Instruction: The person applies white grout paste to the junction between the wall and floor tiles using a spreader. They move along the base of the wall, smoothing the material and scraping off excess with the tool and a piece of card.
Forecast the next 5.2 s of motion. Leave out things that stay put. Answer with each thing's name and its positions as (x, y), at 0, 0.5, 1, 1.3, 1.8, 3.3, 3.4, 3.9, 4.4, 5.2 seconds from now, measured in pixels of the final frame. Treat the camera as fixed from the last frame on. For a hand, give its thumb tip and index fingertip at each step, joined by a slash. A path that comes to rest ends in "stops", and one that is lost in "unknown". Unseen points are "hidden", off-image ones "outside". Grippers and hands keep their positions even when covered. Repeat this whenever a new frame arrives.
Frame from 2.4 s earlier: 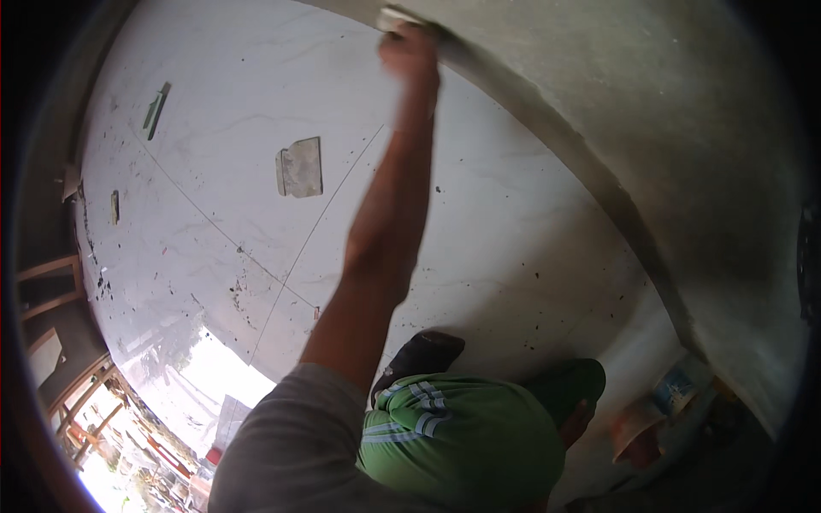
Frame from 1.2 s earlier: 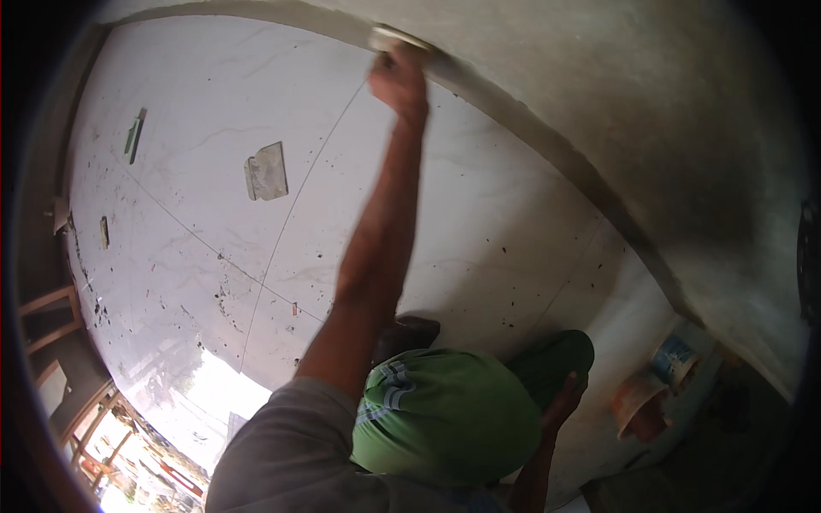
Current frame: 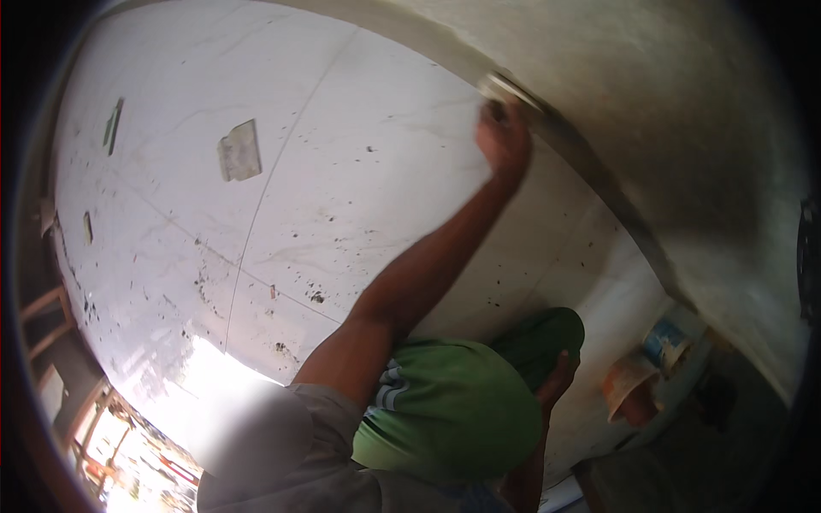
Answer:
yellow rubber grout float: (509, 95) (441, 59) (598, 195) (506, 161) (374, 60) (582, 220) (531, 166) (480, 95) (616, 391) (343, 252)
left hand: (500, 91)/(489, 99) (457, 64)/(456, 78) (595, 201)/(582, 192) (525, 169)/(513, 166) (393, 60)/(392, 65) (601, 236)/(593, 233) (558, 190)/(554, 185) (522, 123)/(516, 122) (629, 385)/(628, 378) (343, 261)/(349, 253)
right hand: (568, 354)/(571, 343) (567, 348)/(572, 337) (564, 348)/(573, 338) (565, 349)/(569, 340) (556, 365)/(572, 363) (555, 365)/(569, 365) unknown

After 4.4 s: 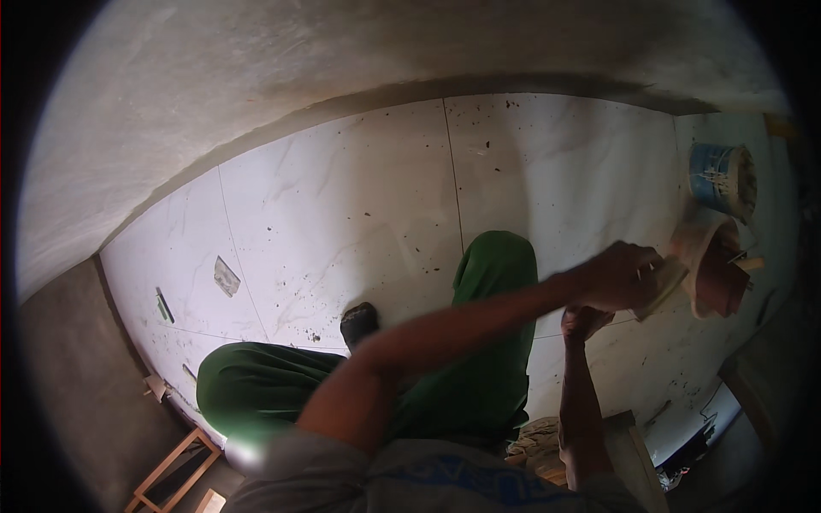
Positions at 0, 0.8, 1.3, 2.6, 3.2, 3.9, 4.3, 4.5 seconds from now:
yellow rubber grout float: (659, 287) (325, 296) (341, 256) (345, 234) (341, 235) (248, 279) (284, 291) (275, 285)
flat grey scraper card: (226, 276) (226, 276) (226, 276) (243, 287) (325, 216) stops
left hand: (652, 277)/(653, 265) (304, 305)/(313, 296) (319, 277)/(322, 262) (254, 277)/(234, 285) (345, 257)/(338, 254) (254, 289)/(251, 284) (284, 368)/(290, 361) (288, 353)/(298, 344)
right hand: (587, 290)/(609, 285) (452, 149)/(456, 115) (376, 267)/(380, 259) (392, 233)/(401, 231) (377, 243)/(390, 243) (349, 259)/(361, 264) (340, 276)/(342, 269) (327, 272)/(327, 265)

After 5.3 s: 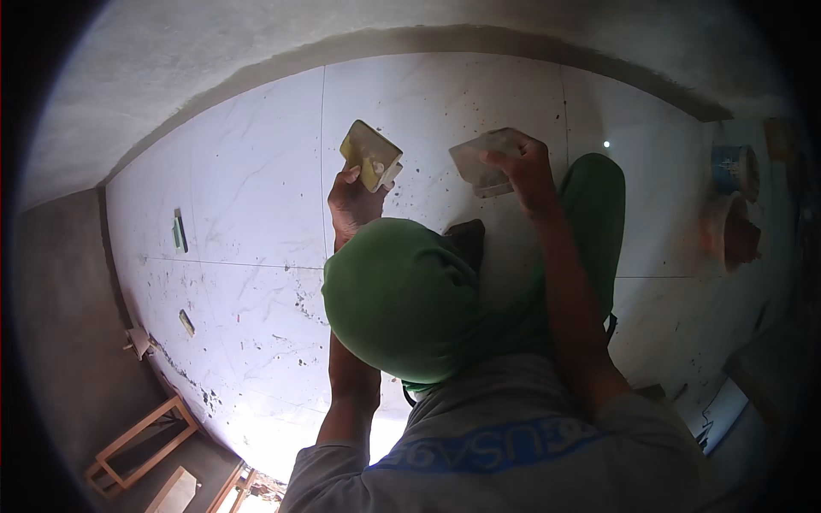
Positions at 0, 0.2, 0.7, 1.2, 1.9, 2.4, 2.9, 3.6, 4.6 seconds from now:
yellow rubber grout float: (371, 154) (379, 162) (412, 155) (413, 169) (447, 183) (414, 178) (424, 173) (422, 161) (409, 153)
flat grey scraper card: (485, 162) (468, 171) (437, 168) (499, 171) (515, 196) (475, 177) (445, 147) (459, 147) (416, 219)
left hand: (354, 170)/(367, 148) (363, 170)/(377, 154) (398, 145)/(400, 151) (419, 173)/(406, 151) (439, 195)/(442, 170) (392, 164)/(415, 159) (432, 179)/(427, 154) (423, 155)/(434, 148) (420, 165)/(410, 141)
right hand: (491, 151)/(488, 140) (477, 157)/(472, 151) (440, 179)/(439, 173) (509, 166)/(508, 164) (505, 179)/(509, 182) (486, 180)/(485, 174) (452, 154)/(448, 151) (466, 153)/(465, 155) (438, 210)/(435, 207)

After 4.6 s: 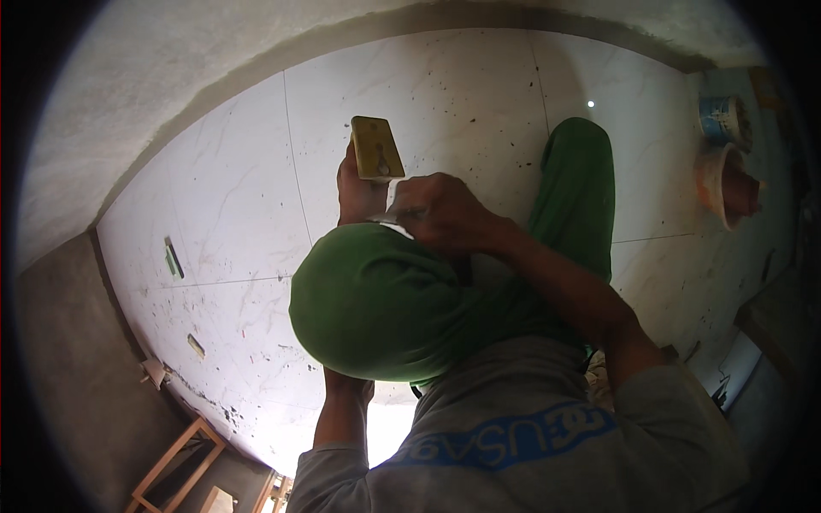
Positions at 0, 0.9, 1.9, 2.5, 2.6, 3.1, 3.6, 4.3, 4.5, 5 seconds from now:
yellow rubber grout float: (377, 147) (359, 149) (412, 170) (385, 162) (400, 170) (406, 200) (342, 181) (632, 210) (675, 210) (604, 189)
flat grey scraper card: (387, 218) (432, 157) (450, 176) (417, 191) (435, 188) (539, 153) (612, 134) (607, 236) (605, 231) (604, 239)
left hand: (389, 159)/(375, 136) (340, 147)/(361, 140) (390, 164)/(407, 160) (358, 153)/(386, 156) (373, 154)/(401, 162) (401, 191)/(413, 201) (332, 172)/(345, 173) (727, 205)/(569, 122) (693, 208)/(653, 172) (616, 170)/(584, 175)
right hand: (409, 205)/(405, 203) (444, 179)/(426, 154) (454, 148)/(449, 149) (429, 185)/(431, 175) (437, 174)/(438, 166) (463, 164)/(467, 156) (626, 144)/(621, 139) (599, 247)/(624, 256) (591, 238)/(623, 246) (586, 242)/(621, 250)

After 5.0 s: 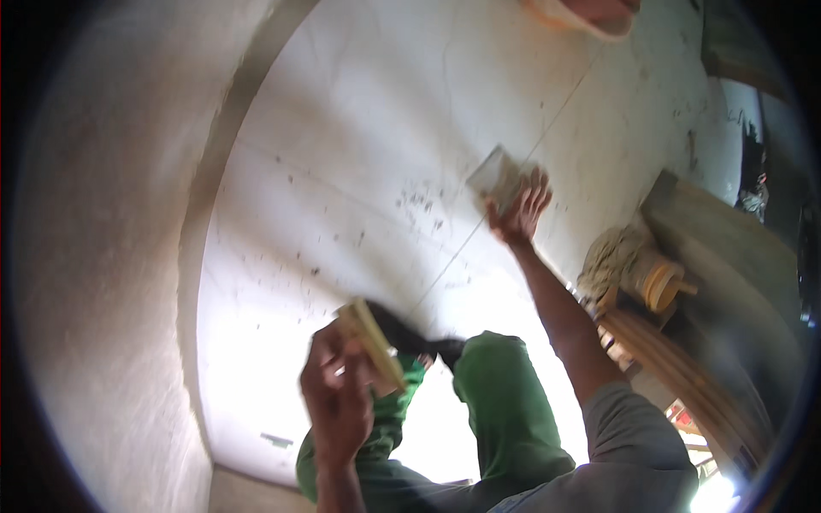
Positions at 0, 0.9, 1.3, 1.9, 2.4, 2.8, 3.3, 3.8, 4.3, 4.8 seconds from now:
yellow rubber grout float: (371, 345) outside outside hidden hidden hidden hidden hidden hidden hidden
flat grey scraper card: (499, 178) (653, 413) (694, 355) (790, 246) (784, 206) (778, 180) (793, 184) (783, 208) (772, 230) (773, 238)
left hand: (356, 342)/(356, 330) outside outside unknown
right hand: (486, 199)/(525, 171) (650, 430)/(652, 426) (688, 364)/(685, 366) (795, 254)/(785, 256) (778, 236)/(769, 244) (783, 187)/(775, 197) (796, 183)/(791, 193) (787, 166)/(779, 176) (775, 230)/(767, 235) (776, 243)/(771, 244)

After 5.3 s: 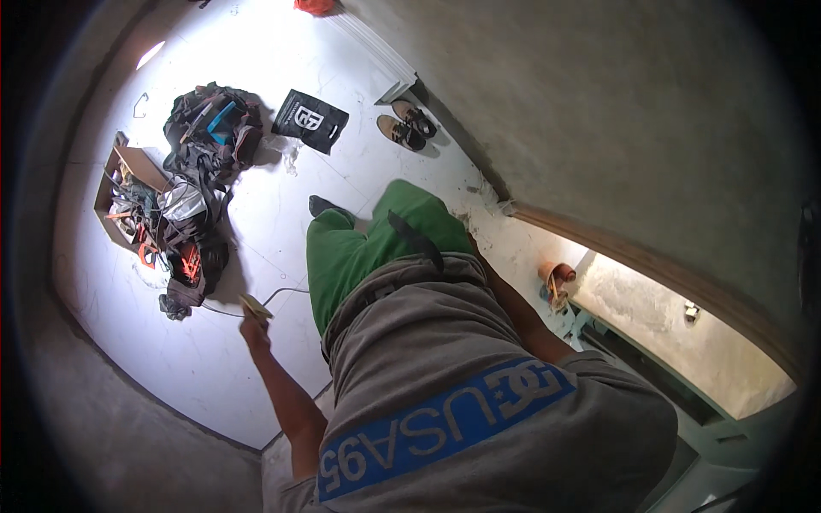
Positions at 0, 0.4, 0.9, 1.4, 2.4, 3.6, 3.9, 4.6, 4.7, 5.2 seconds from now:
yellow rubber grout float: (255, 308) (243, 246) (209, 214) (213, 144) (106, 56) (130, 37) (147, 23) (141, 24) stops
flat grey scraper card: hidden hidden hidden outside outside (162, 3) (161, 5) (159, 11) (156, 14) (164, 13)
left hand: (248, 301)/(261, 306) (233, 243)/(249, 252) (196, 212)/(212, 212) (221, 144)/(202, 141) (99, 60)/(107, 60) (128, 37)/(132, 38) (144, 25)/(146, 27) (139, 25)/(140, 26) (142, 22)/(142, 26) (139, 31)/(138, 38)
right hand: (458, 242)/(470, 247) (442, 219)/(455, 228) (401, 128)/(416, 135) outside outside outside outside (164, 8)/(162, 8) stops

